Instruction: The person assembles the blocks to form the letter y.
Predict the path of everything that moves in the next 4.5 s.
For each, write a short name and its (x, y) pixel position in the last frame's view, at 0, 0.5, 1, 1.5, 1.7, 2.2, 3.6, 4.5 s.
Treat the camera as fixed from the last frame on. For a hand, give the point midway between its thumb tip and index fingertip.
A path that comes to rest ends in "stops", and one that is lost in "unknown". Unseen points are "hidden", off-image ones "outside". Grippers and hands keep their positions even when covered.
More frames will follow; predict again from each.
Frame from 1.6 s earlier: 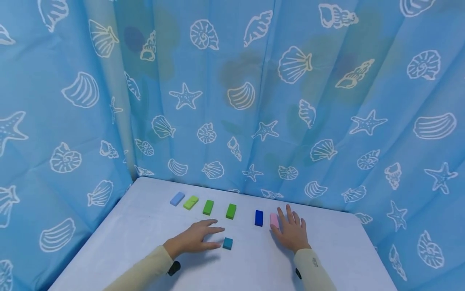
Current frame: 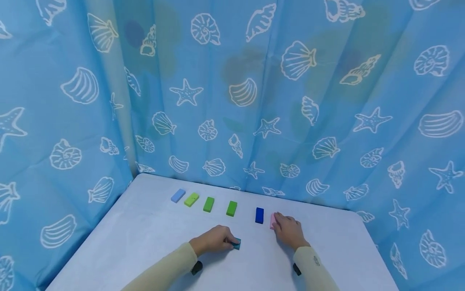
small teal cube block: (237, 244) (242, 247) (250, 248) (261, 246) (263, 246) (265, 247) (274, 244) (274, 244)
left hand: (241, 241) (246, 243) (254, 245) (265, 244) (267, 244) (268, 245) (277, 241) (277, 241)

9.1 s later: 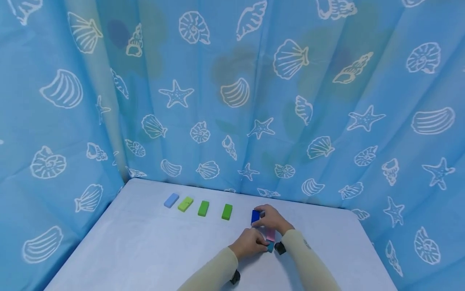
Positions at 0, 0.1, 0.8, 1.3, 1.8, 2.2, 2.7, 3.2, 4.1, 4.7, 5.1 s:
dark blue rectangular block: (255, 217) (256, 216) (268, 211) (272, 211) (272, 217) stops
right hand: (258, 213) (258, 213) (270, 208) (276, 208) stops

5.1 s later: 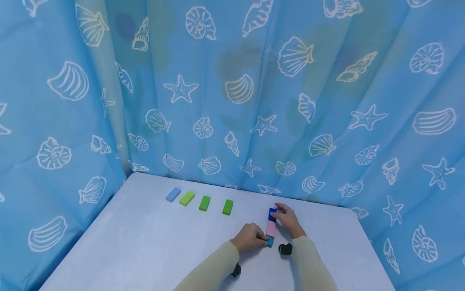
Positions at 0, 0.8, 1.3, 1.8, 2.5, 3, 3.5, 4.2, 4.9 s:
left hand: (272, 239) (273, 239) (272, 239) (273, 239) (272, 236) (271, 231) (263, 230) (238, 206) (231, 200)
right hand: (278, 206) (276, 214) (274, 217) unknown

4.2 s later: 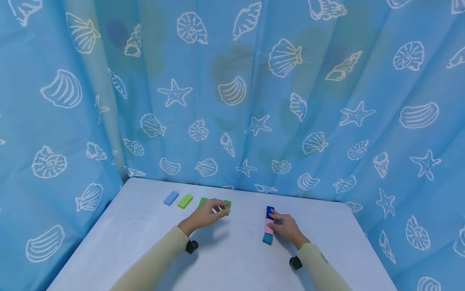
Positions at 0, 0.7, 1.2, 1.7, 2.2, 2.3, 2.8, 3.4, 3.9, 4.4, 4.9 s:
left hand: (236, 206) (228, 200) (229, 198) (230, 198) (231, 197) (230, 199) (231, 197) (232, 198) (233, 197) (233, 200) (234, 202)

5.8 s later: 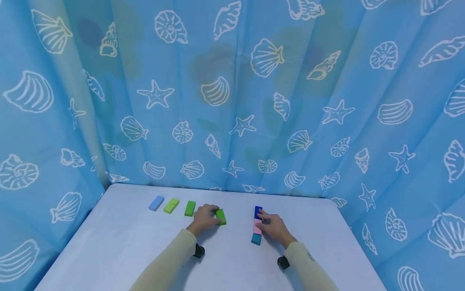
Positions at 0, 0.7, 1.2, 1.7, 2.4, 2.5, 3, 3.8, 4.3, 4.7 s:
green rectangular block: (221, 217) (231, 220) (236, 223) (240, 226) (244, 228) stops
left hand: (226, 212) (237, 216) (241, 217) (245, 220) stops

